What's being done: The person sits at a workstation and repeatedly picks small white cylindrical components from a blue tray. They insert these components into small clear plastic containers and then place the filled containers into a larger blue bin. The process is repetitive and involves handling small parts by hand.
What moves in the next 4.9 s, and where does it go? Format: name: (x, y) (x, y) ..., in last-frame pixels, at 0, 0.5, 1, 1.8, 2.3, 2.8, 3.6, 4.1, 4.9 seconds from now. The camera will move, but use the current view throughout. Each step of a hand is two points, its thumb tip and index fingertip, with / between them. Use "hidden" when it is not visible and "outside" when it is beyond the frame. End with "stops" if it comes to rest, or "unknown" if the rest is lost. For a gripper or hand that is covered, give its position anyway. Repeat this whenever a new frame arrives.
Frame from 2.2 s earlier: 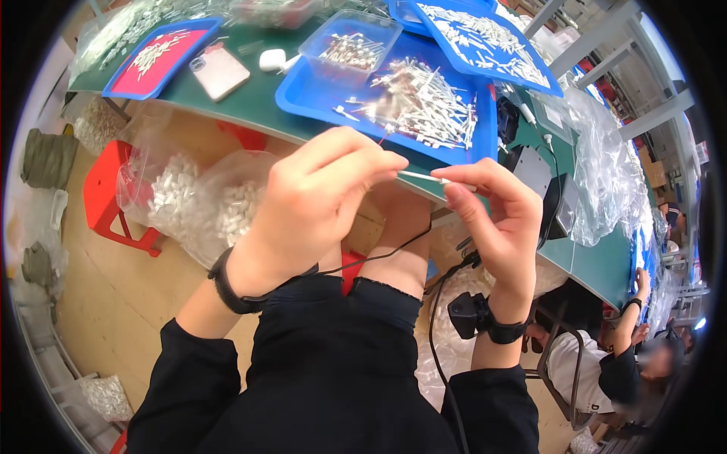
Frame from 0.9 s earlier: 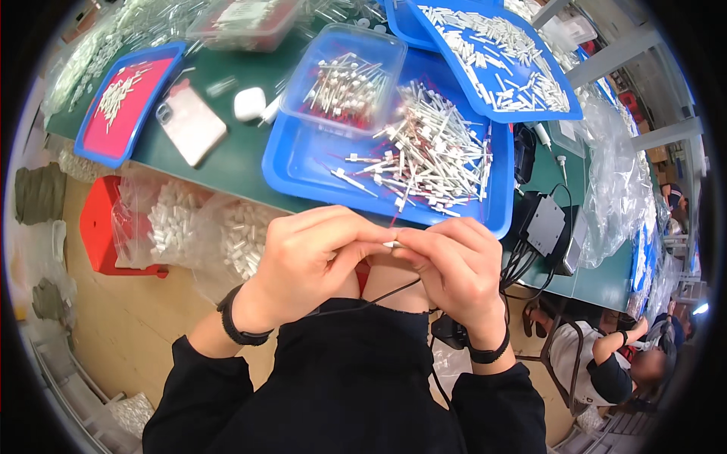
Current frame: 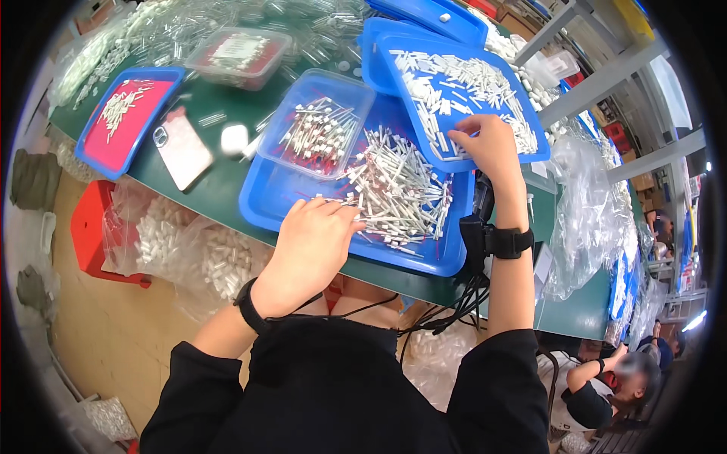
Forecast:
thin pin with white head: hidden (391, 200) (409, 207) (419, 220) (386, 280) (346, 314) hidden hidden hidden
small white tube: hidden (460, 134) (455, 196) (468, 223) (401, 281) (355, 316) hidden hidden hidden
left hand: (353, 222)/(354, 216) (371, 211)/(378, 199) (382, 222)/(392, 204) (387, 223)/(399, 211) (368, 280)/(379, 275) (334, 307)/(339, 308) (308, 145)/(298, 139) (293, 131)/(288, 131) (360, 201)/(357, 202)
right hand: (455, 134)/(461, 125) (468, 138)/(467, 128) (461, 204)/(450, 190) (465, 231)/(460, 215) (400, 278)/(403, 274) (365, 314)/(354, 305) (419, 148)/(424, 141) (447, 136)/(448, 128) (419, 161)/(408, 160)

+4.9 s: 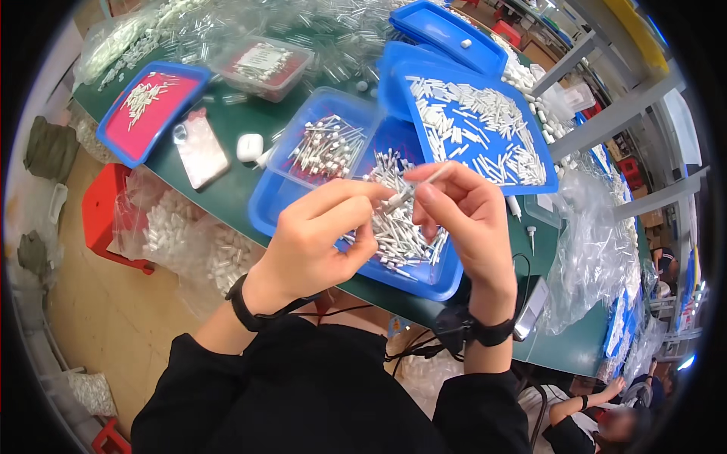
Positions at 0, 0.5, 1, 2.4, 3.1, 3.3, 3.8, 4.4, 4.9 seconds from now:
thin pin with white head: (412, 187) (402, 207) (401, 213) (382, 257) hidden hidden hidden hidden hidden
thin pin with white head: hidden hidden hidden hidden hidden hidden (358, 140) (373, 198) (396, 237)
small white tube: hidden hidden hidden hidden hidden hidden (485, 143) (423, 244) (424, 244)
left hand: (362, 222)/(359, 223) (370, 216)/(376, 200) (367, 221)/(375, 204) (368, 256)/(373, 246) (341, 144)/(340, 133) (336, 145)/(336, 138) (345, 155)/(345, 152) (384, 215)/(393, 212) (388, 242)/(393, 223)
right hand: (421, 191)/(412, 188) (474, 164)/(485, 167) (480, 153)/(489, 157) (393, 264)/(396, 254) (421, 170)/(431, 163) (473, 158)/(485, 154) (486, 146)/(492, 133) (421, 254)/(418, 233) (428, 252)/(429, 242)

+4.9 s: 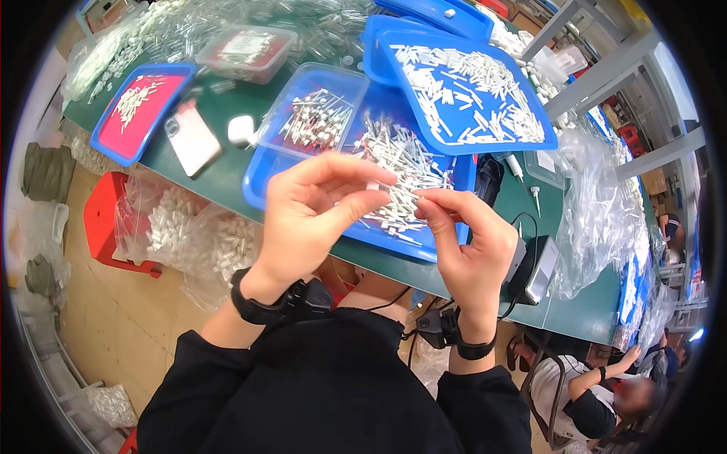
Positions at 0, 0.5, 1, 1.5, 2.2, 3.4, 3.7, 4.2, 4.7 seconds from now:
thin pin with white head: (386, 190) (393, 209) (394, 206) hidden hidden hidden hidden hidden hidden
small white tube: (418, 197) (407, 212) (413, 211) hidden hidden hidden hidden hidden hidden
thin pin with white head: hidden hidden hidden hidden (370, 96) (407, 213) (400, 221) (402, 222) (387, 149)
small white tube: hidden hidden hidden hidden (478, 89) (432, 213) (414, 222) (410, 222) (398, 155)
left hand: (379, 196)/(382, 175) (373, 209)/(389, 195) (371, 207)/(386, 194) (337, 115)/(333, 98) (342, 107)/(346, 92) (376, 212)/(393, 203) (384, 223)/(392, 211) (386, 222)/(392, 211) (375, 154)/(374, 142)
right hand: (424, 205)/(424, 194) (415, 214)/(417, 207) (415, 220)/(422, 207) (472, 115)/(482, 111) (473, 108)/(476, 85) (445, 220)/(439, 206) (424, 225)/(423, 217) (416, 226)/(416, 212) (399, 168)/(392, 139)

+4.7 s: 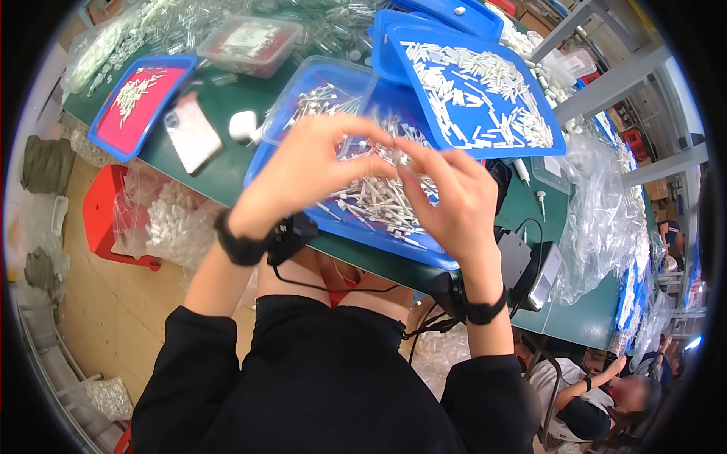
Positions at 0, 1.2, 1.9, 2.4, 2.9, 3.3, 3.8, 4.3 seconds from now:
thin pin with white head: hidden (378, 85) (412, 176) (434, 207) (430, 222) (420, 219) (425, 230) (425, 233)
small white tube: hidden hidden (505, 119) (469, 212) (440, 222) (432, 222) (436, 233) (435, 235)
left hand: (383, 157)/(382, 144) (359, 104)/(353, 96) (389, 178)/(395, 163) (394, 202)/(411, 195) (406, 216)/(421, 205) (400, 221)/(409, 207) (399, 229)/(407, 222) (400, 232)/(406, 226)
right hand: (406, 172)/(400, 143) (488, 144)/(497, 141) (510, 122)/(510, 114) (472, 217)/(487, 186) (439, 229)/(441, 209) (434, 227)/(441, 219) (431, 237)/(440, 229) (427, 234)/(442, 228)

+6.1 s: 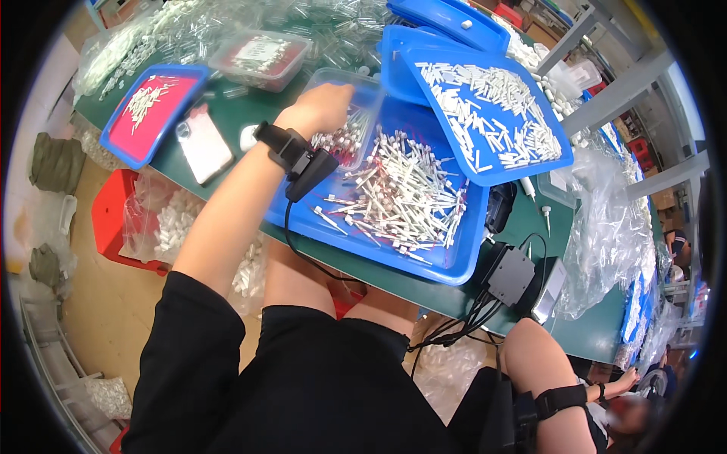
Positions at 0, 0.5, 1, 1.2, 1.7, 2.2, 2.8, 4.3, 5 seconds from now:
thin pin with white head: hidden hidden (368, 77) (378, 43) (406, 96) (451, 192) (431, 214) hidden hidden
small white tube: hidden hidden hidden hidden (500, 131) (481, 200) (451, 226) hidden hidden
left hand: (331, 110)/(350, 95) (339, 103)/(344, 99) (365, 82)/(359, 74) (363, 58)/(363, 51) (381, 105)/(389, 88) (414, 189)/(430, 178) (419, 219)/(431, 197) (361, 120)/(357, 117) (364, 118)/(352, 112)

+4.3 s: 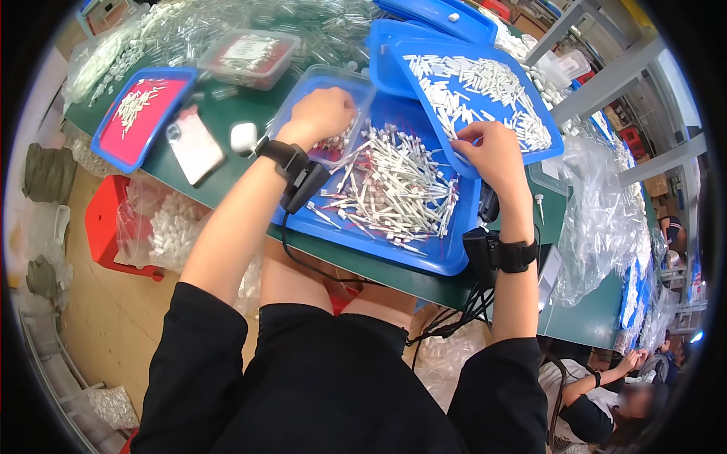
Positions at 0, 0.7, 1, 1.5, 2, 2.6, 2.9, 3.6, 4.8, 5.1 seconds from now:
thin pin with white head: hidden hidden (343, 84) (443, 171) (437, 200) (428, 208) (429, 215) (407, 184) hidden hidden
small white tube: hidden (459, 126) (462, 124) (468, 170) (444, 201) (444, 212) (442, 217) hidden hidden hidden
thin pin with white head: hidden hidden hidden hidden hidden hidden hidden hidden (419, 148) (440, 184)
small white tube: hidden hidden hidden hidden hidden hidden hidden hidden (461, 128) (466, 190)
left hand: (350, 116)/(346, 113) (353, 113)/(341, 108) (341, 80)/(334, 79) (401, 177)/(418, 166) (414, 197)/(434, 185) (406, 209)/(425, 196) (405, 217)/(424, 204) (397, 195)/(403, 178) (373, 146)/(388, 135) (403, 184)/(427, 167)
right hand: (458, 144)/(462, 139) (463, 131)/(466, 129) (466, 126)/(471, 125) (472, 179)/(462, 160) (451, 200)/(453, 190) (448, 214)/(455, 205) (443, 222)/(452, 212) (427, 197)/(422, 179) (468, 140)/(462, 128) (469, 196)/(463, 174)

